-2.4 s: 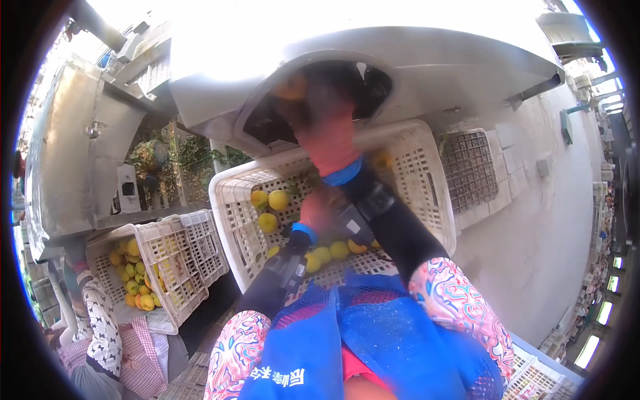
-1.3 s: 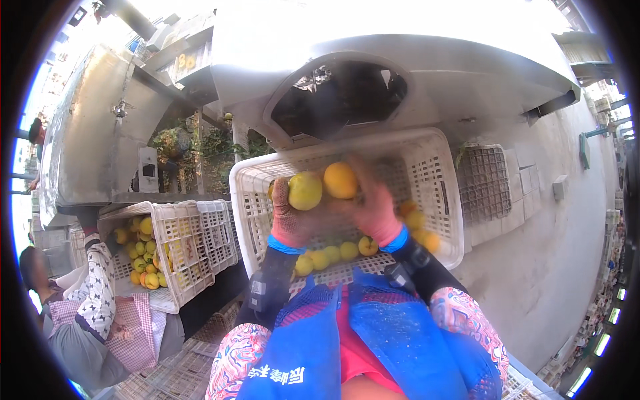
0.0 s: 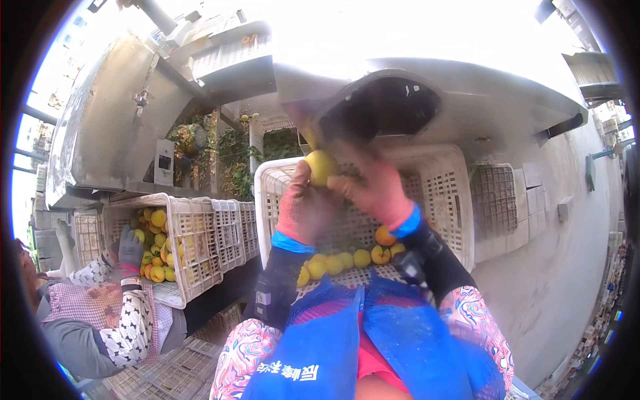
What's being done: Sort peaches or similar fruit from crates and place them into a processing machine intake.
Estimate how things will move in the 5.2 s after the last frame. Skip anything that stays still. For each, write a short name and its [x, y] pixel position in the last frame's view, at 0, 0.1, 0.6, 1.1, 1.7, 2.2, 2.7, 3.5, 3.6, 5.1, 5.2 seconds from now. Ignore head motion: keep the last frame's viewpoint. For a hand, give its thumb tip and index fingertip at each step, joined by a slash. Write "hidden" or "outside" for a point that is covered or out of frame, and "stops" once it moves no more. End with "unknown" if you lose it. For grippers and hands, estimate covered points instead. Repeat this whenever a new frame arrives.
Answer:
yellow-green peach: [320, 167] [332, 170] [360, 142] hidden hidden hidden hidden hidden hidden hidden hidden
orange-yellow peach: [386, 236] [386, 236] [386, 236] [385, 236] [352, 200] [358, 172] [357, 98] hidden hidden hidden hidden
yellow peach with red blush: hidden hidden hidden hidden [338, 231] [333, 197] [331, 173] hidden hidden hidden hidden
yellow peach with red blush: [381, 255] [381, 255] [381, 255] [381, 255] [381, 255] [381, 255] [381, 255] [381, 255] [381, 255] [362, 145] [360, 130]
yellow-green peach: [362, 258] [362, 258] [362, 258] [362, 258] [362, 258] [362, 258] [362, 258] [362, 258] [362, 258] [325, 180] [329, 175]
pale green peach: [345, 260] [345, 260] [345, 260] [345, 260] [345, 260] [345, 260] [345, 260] hidden hidden [323, 219] [328, 215]
left hand: [304, 166]/[325, 155] [327, 163]/[337, 153] [322, 177]/[314, 168] [330, 209]/[323, 186] [340, 209]/[358, 203] [340, 190]/[352, 165] [319, 163]/[334, 156] [348, 274]/[346, 268] [347, 274]/[344, 268] [291, 182]/[327, 164] [294, 175]/[328, 162]
right hand: [337, 161]/[351, 121] [333, 196]/[339, 149] [342, 145]/[367, 115] [375, 224]/[379, 215] [350, 222]/[363, 176] [343, 194]/[367, 145] [346, 116]/[365, 91] [366, 190]/[367, 173] [367, 216]/[367, 202] [347, 159]/[371, 119] [344, 139]/[363, 109]

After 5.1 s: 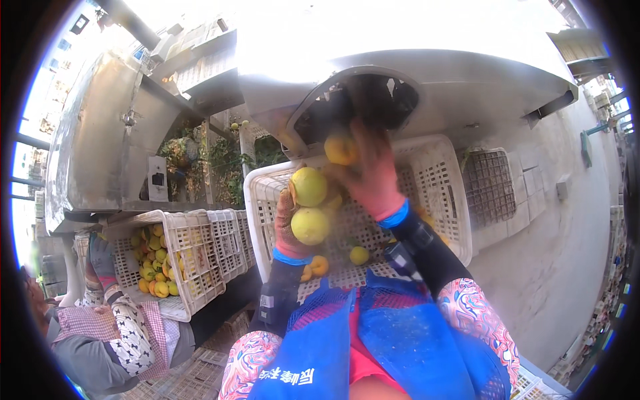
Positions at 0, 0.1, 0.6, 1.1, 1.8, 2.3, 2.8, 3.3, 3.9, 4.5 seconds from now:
yellow peach with red blush: [341, 148] [339, 132] hidden hidden hidden hidden hidden hidden hidden hidden
yellow-green peach: [308, 186] [311, 181] [329, 186] [342, 139] hidden hidden hidden hidden hidden hidden
pale green peach: [310, 226] [315, 221] [314, 223] [314, 206] [326, 178] hidden hidden hidden hidden hidden
yellow peach with red blush: hidden hidden [305, 240] hidden hidden hidden [340, 220] [330, 210] [303, 190] [336, 168]
orange-yellow peach: hidden hidden hidden hidden hidden [411, 214] [380, 210] [349, 207] [335, 135] hidden
left hand: [275, 191]/[310, 169] [278, 183]/[312, 167] [324, 185]/[322, 158] [280, 175]/[309, 165] [302, 180]/[326, 162] [334, 213]/[333, 188] [346, 216]/[343, 211] [302, 204]/[341, 189] [272, 184]/[305, 168] [314, 183]/[324, 174]
right hand: [330, 162]/[350, 119] [326, 142]/[341, 110] [322, 203]/[328, 151] [327, 153]/[351, 114] [318, 194]/[335, 149] [354, 155]/[354, 128] [401, 225]/[403, 218] [351, 216]/[347, 184] [330, 136]/[342, 105] [323, 186]/[341, 136]

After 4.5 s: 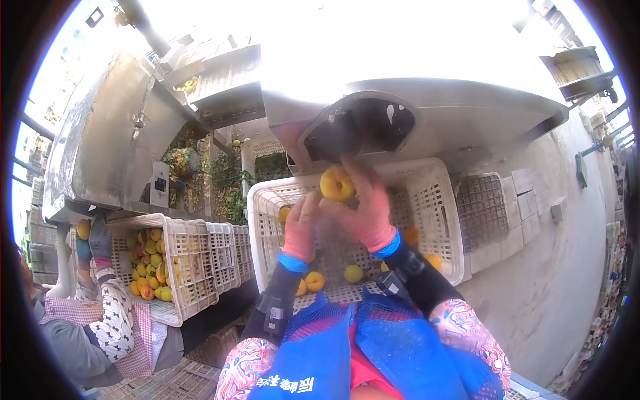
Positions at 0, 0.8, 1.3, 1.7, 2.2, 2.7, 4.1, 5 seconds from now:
orange peach with red blush: hidden [401, 256] [355, 225] [337, 193] hidden hidden hidden hidden
yellow peach: hidden [336, 258] [344, 256] [331, 238] [318, 195] [338, 172] hidden hidden
orange-yellow peach: hidden hidden [405, 230] [405, 230] [405, 230] [405, 230] [351, 215] hidden
green peach: [353, 273] [353, 273] [353, 273] [353, 273] [353, 273] [353, 273] [326, 220] [323, 198]
left hand: [315, 199]/[324, 192] [337, 260]/[340, 248] [341, 232]/[355, 225] [311, 204]/[340, 200] [292, 192]/[318, 181] [332, 199]/[341, 195] [343, 220]/[347, 198] [301, 196]/[321, 183]
right hand: [324, 200]/[343, 155] [400, 252]/[398, 245] [353, 243]/[356, 205] [327, 216]/[351, 163] [326, 148]/[343, 116] [324, 187]/[348, 148] [346, 235]/[356, 190] [344, 134]/[358, 119]

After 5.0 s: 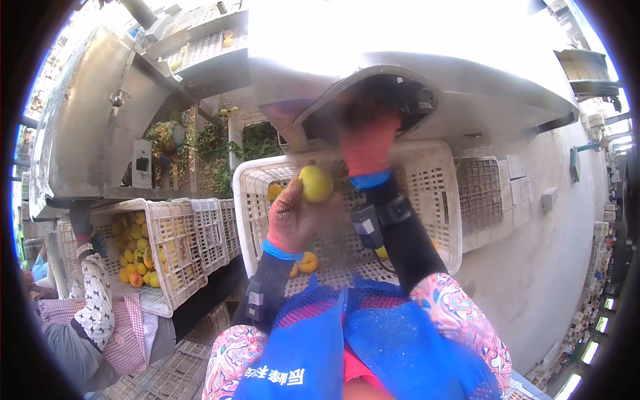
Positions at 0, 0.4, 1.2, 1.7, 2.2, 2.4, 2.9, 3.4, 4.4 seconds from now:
yellow peach: [382, 259] [382, 259] [382, 259] [350, 229] [386, 265] [390, 221] hidden hidden hidden
orange-yellow peach: [307, 262] [307, 262] [324, 249] [334, 241] [333, 227] [325, 214] [326, 182] hidden hidden
yellow peach: [280, 220] [280, 220] [280, 220] [280, 220] [280, 220] [280, 220] [280, 220] [278, 217] [318, 205]
left hand: [291, 179]/[314, 163] [291, 167]/[322, 160] [321, 269]/[323, 263] [335, 221]/[344, 214] [314, 196]/[342, 191] [301, 200]/[336, 190] [299, 181]/[325, 167] [314, 207]/[305, 192] [294, 205]/[328, 188]
right hand: [341, 108]/[359, 92] [315, 206]/[319, 156] [344, 201]/[342, 180] [346, 235]/[337, 202] [336, 205]/[349, 163] [336, 162]/[346, 128] [319, 197]/[333, 153] [325, 116]/[341, 82] [343, 222]/[358, 178]

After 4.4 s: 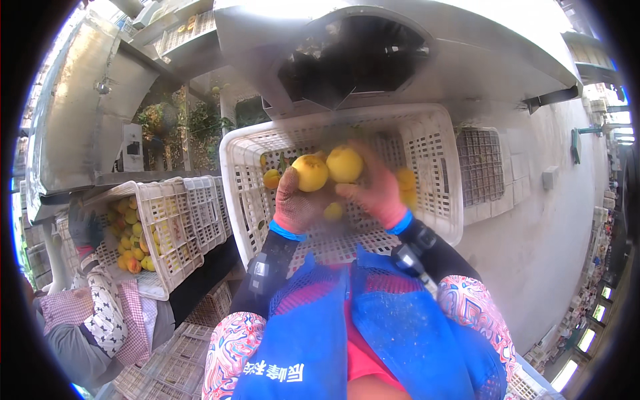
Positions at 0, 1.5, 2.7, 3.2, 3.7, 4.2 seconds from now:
yellow peach: [310, 172] [322, 136] hidden hidden hidden hidden
orange-yellow peach: [404, 179] hidden [344, 155] [334, 103] hidden hidden
yellow peach with red blush: hidden hidden [317, 166] [295, 153] [302, 132] hidden
left hand: [284, 172]/[321, 153] [282, 146]/[306, 127] [310, 159]/[331, 155] [268, 154]/[293, 128] [270, 125]/[307, 118] [297, 228]/[291, 220]
right hand: [337, 189]/[353, 144] [312, 157]/[332, 107] [334, 170]/[353, 138] [312, 112]/[352, 71] [291, 158]/[308, 105] [322, 70]/[332, 47]

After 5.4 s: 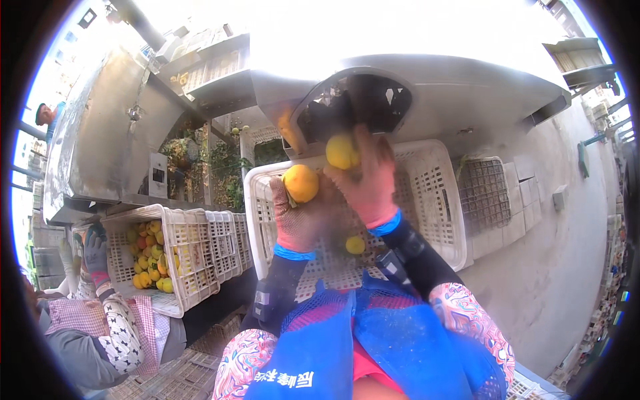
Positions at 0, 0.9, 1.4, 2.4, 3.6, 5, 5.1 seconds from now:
orange-yellow peach: [301, 183] [342, 135] hidden hidden hidden hidden hidden
yellow peach with red blush: hidden hidden hidden [311, 191] [327, 176] hidden hidden
yellow-green peach: [413, 241] [413, 241] [413, 241] [343, 186] hidden hidden hidden
yellow-green peach: [355, 245] [355, 245] [355, 245] [355, 245] [355, 245] [337, 204] [337, 207]
left hand: [271, 180]/[311, 162] [298, 184]/[298, 179] [312, 218]/[296, 208] [271, 181]/[327, 166] [305, 161]/[324, 163] [317, 184]/[350, 192] [318, 187]/[346, 189]
right hand: [330, 168]/[357, 128] [329, 141]/[348, 102] [390, 223]/[388, 210] [340, 202]/[353, 163] [323, 200]/[330, 148] [344, 223]/[352, 187] [334, 224]/[344, 181]

